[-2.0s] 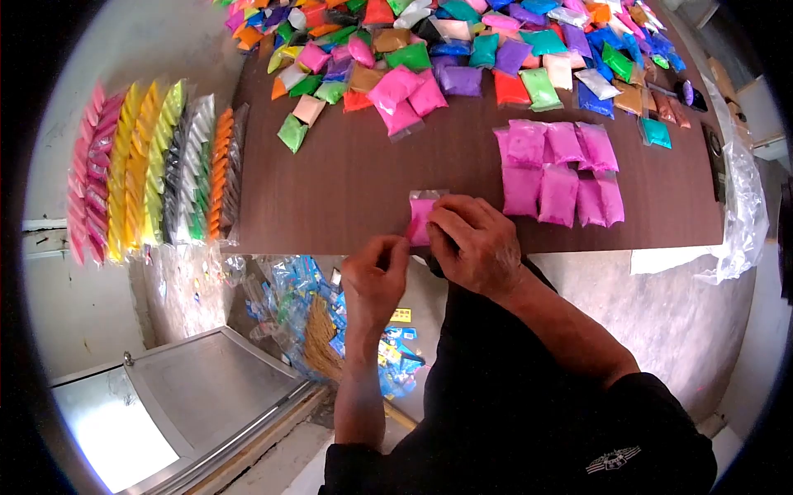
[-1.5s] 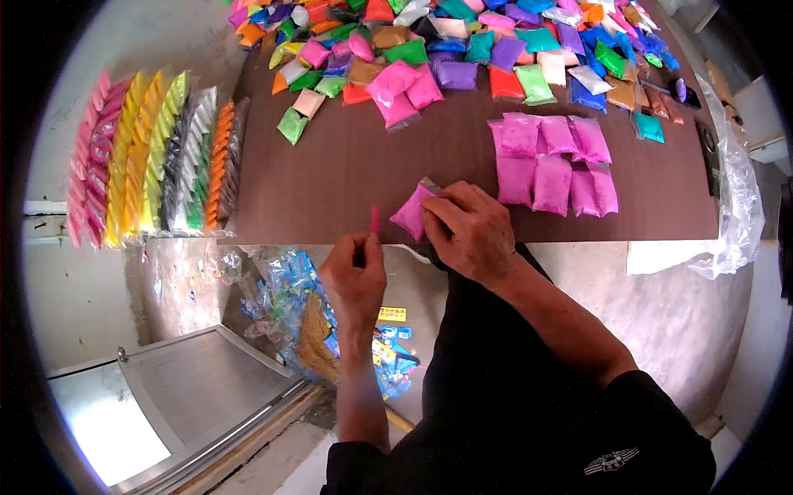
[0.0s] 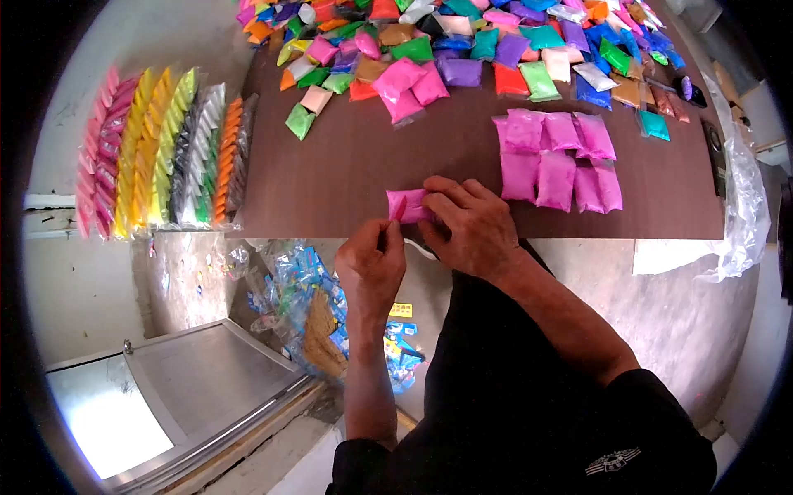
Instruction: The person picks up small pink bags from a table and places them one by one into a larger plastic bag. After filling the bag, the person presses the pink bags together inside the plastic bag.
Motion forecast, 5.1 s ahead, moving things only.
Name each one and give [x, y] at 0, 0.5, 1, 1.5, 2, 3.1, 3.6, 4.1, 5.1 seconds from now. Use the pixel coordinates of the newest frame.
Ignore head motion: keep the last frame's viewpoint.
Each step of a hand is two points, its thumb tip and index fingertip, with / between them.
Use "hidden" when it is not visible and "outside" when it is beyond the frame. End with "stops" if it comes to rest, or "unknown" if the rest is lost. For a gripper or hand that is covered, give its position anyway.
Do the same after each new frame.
small pink bag: [410, 205] [416, 204] [412, 201] [412, 201] [419, 211] [416, 206] [418, 214] [485, 210] hidden
thin pink plastic tool: [399, 212] [396, 200] [386, 196] [381, 207] [413, 214] [416, 208] [364, 185] [359, 205] [359, 205]
bunch of small pink bags: [558, 161] [558, 161] [558, 161] [558, 161] [558, 161] [558, 161] [558, 161] [558, 161] [495, 141]
left hand: [391, 223]/[389, 228] [391, 209]/[385, 210] [386, 207]/[382, 209] [378, 220]/[375, 220] [407, 231]/[402, 230] [409, 216]/[405, 215] [368, 203]/[365, 175] [472, 194]/[468, 185] [497, 163]/[496, 133]
right hand: [431, 222]/[433, 204] [428, 226]/[433, 208] [428, 223]/[429, 205] [427, 222]/[433, 209] [436, 203]/[441, 195] [441, 207]/[442, 200] [441, 212]/[439, 202] [524, 230]/[528, 210] [529, 163]/[535, 127]

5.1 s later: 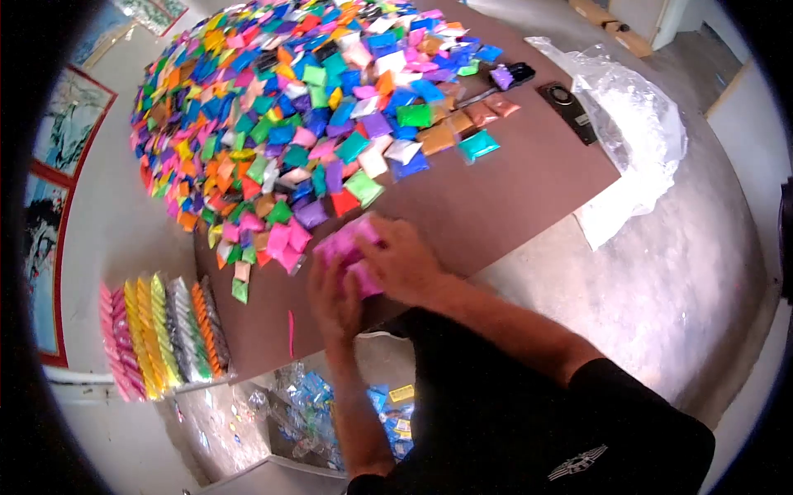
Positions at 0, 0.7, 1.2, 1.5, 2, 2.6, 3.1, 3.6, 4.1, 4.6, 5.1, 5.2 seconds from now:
bunch of small pink bags: [352, 254] [326, 276] stops
clear plastic bag: hidden hidden hidden hidden hidden [607, 132] [591, 143] [568, 150] [523, 159] [515, 170] [444, 248] [435, 262]
large translucent plastic sack: [629, 130] [629, 130] [629, 130] [634, 120] [644, 117] [647, 123] [648, 119] [640, 116] [625, 134] [633, 130] stops
left hand: [350, 274]/[338, 255] [315, 292]/[292, 274] [469, 261]/[457, 239] [463, 259]/[452, 240] [462, 258]/[452, 241] [462, 261]/[449, 243] [549, 225]/[542, 186] [557, 203]/[554, 192] [520, 211]/[515, 215] [518, 212]/[517, 214] [432, 288]/[457, 288] [418, 300]/[446, 300]
right hand: [367, 264]/[359, 236] [459, 223]/[460, 196] [650, 133]/[659, 127] [650, 148]/[667, 139] [717, 138]/[723, 132] [692, 143]/[695, 142] [706, 149]/[702, 149] [671, 136]/[679, 127] [628, 186]/[625, 185] [659, 145]/[656, 151] [532, 230]/[501, 235] [520, 241]/[495, 245]

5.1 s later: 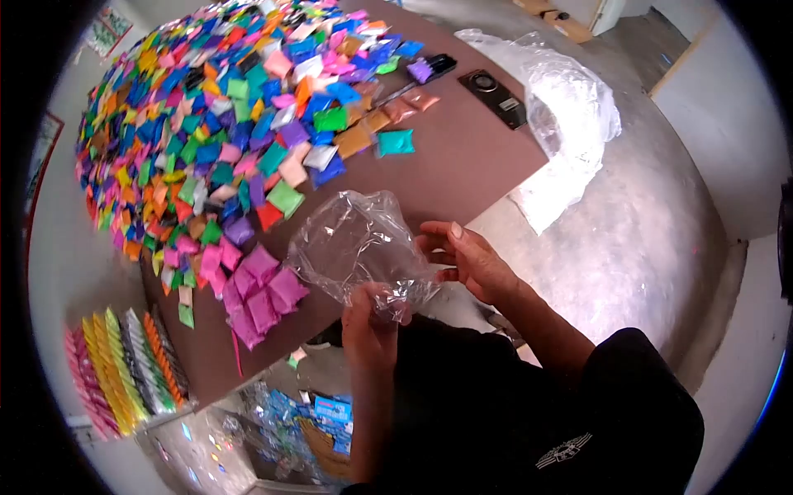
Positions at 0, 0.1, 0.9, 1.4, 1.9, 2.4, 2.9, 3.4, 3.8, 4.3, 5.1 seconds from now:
clear plastic bag: [359, 251] [353, 266] [400, 287] [419, 294] [417, 302] [392, 299] [389, 300] [393, 312] [412, 321] [401, 307] [401, 270]
left hand: [353, 294]/[378, 290] [341, 307]/[369, 304] [347, 335]/[363, 328] [348, 366]/[332, 343] [382, 311]/[369, 293] [341, 296]/[340, 284] [337, 295]/[339, 287] [338, 296]/[339, 288] [361, 296]/[361, 290] [332, 297]/[332, 296] [431, 308]/[435, 295]
right hand: [452, 222]/[424, 232] [441, 235]/[419, 242] [464, 246]/[460, 226] [478, 235]/[472, 222] [447, 249]/[437, 229] [415, 305]/[416, 270] [428, 282]/[436, 278] [474, 189]/[433, 199] [414, 240]/[394, 241] [433, 219]/[417, 219] [422, 200]/[410, 200]

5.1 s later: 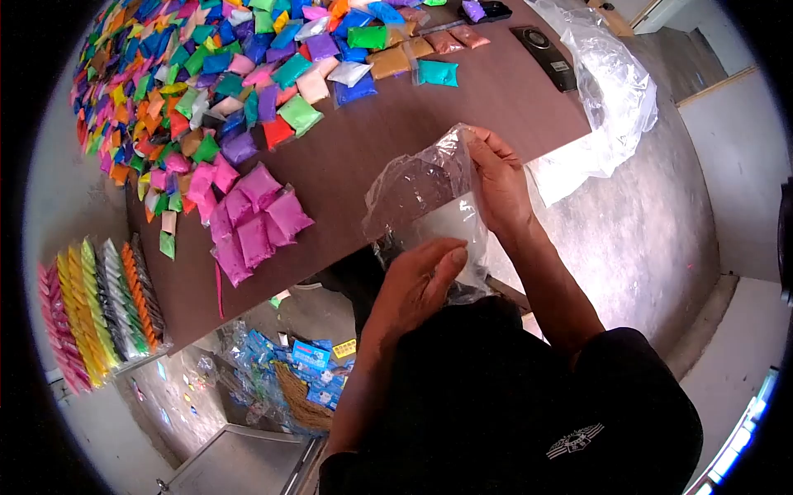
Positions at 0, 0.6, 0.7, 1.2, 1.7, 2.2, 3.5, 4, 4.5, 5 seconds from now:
clear plastic bag: [430, 210] [433, 202] [433, 202] [428, 204] [374, 175] [368, 175] [376, 173] [399, 189] [388, 126] [369, 122]
left hand: [461, 259]/[463, 245] [471, 307]/[468, 293] [470, 316]/[467, 307] [451, 305]/[442, 294] [443, 266]/[435, 255] [437, 249]/[438, 248] [388, 193]/[399, 180] [295, 134]/[322, 114] [390, 133]/[382, 119] [395, 186]/[376, 159]
right hand: [469, 135]/[454, 133] [480, 117]/[470, 119] [482, 114]/[472, 116] [490, 111]/[478, 109] [453, 217]/[444, 217] [471, 229]/[457, 224] [492, 209]/[484, 205] [503, 216]/[496, 216] [476, 158]/[467, 155] [462, 120]/[456, 117]

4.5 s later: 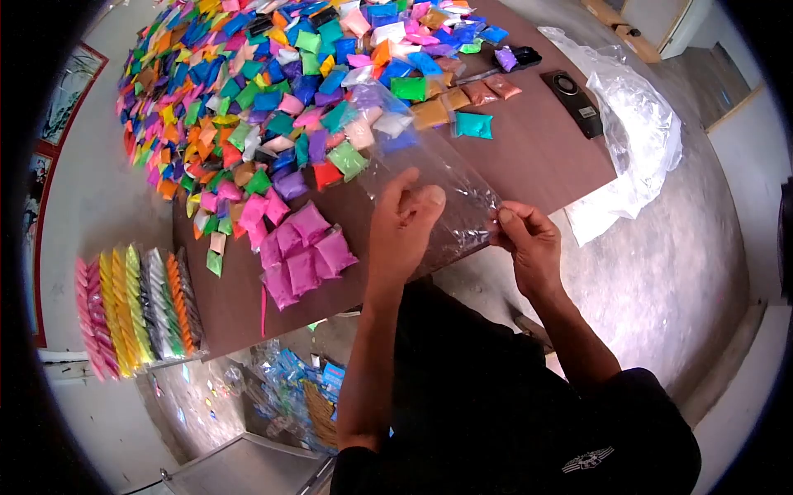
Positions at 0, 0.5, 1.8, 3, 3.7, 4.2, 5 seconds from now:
small pink bag: [335, 251] [335, 251] [341, 252] [421, 198] [441, 200] [441, 200] [469, 192]
clear plastic bag: [428, 179] [411, 173] [403, 189] [390, 192] [387, 184] [388, 183] [404, 168]
left hand: [429, 189]/[423, 173] [433, 234]/[417, 209] [351, 256]/[334, 235] [423, 209]/[410, 207] [437, 218]/[429, 205] [435, 217]/[427, 200] [452, 208]/[453, 193]
right hand: [506, 211]/[498, 207] [495, 173]/[490, 169] [484, 175]/[483, 172] [478, 178]/[479, 177] [454, 215]/[459, 194] [458, 210]/[461, 193] [464, 212]/[466, 202]

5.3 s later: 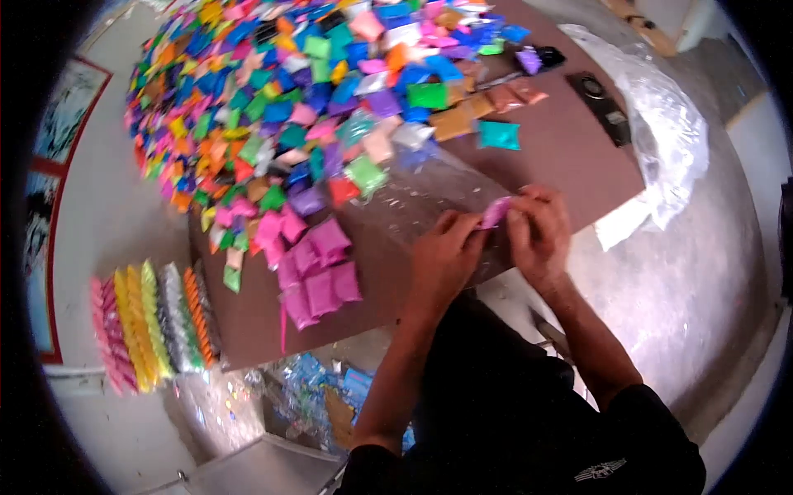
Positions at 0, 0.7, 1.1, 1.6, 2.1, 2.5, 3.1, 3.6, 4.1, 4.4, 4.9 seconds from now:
small pink bag: [328, 239] [328, 239] [328, 239] [334, 236] [418, 221] [480, 212] [486, 210] [482, 211] stops
small pink bag: [299, 306] [299, 306] [299, 306] [299, 306] [299, 306] [299, 306] [299, 306] [299, 306] [296, 298] [294, 298] [316, 289]
left hand: [479, 230]/[478, 214] [490, 239]/[486, 221] [421, 250]/[411, 236] [331, 236]/[315, 221] [402, 237]/[396, 228] [467, 229]/[462, 223] [470, 230]/[471, 220] [459, 236]/[456, 219] [323, 288]/[308, 281] [330, 286]/[303, 276] [322, 298]/[306, 292]
right hand: [513, 214]/[517, 202] [508, 202]/[508, 192] [507, 202]/[508, 194] [508, 202]/[508, 196] [507, 202]/[510, 196] [504, 203]/[507, 194] stops

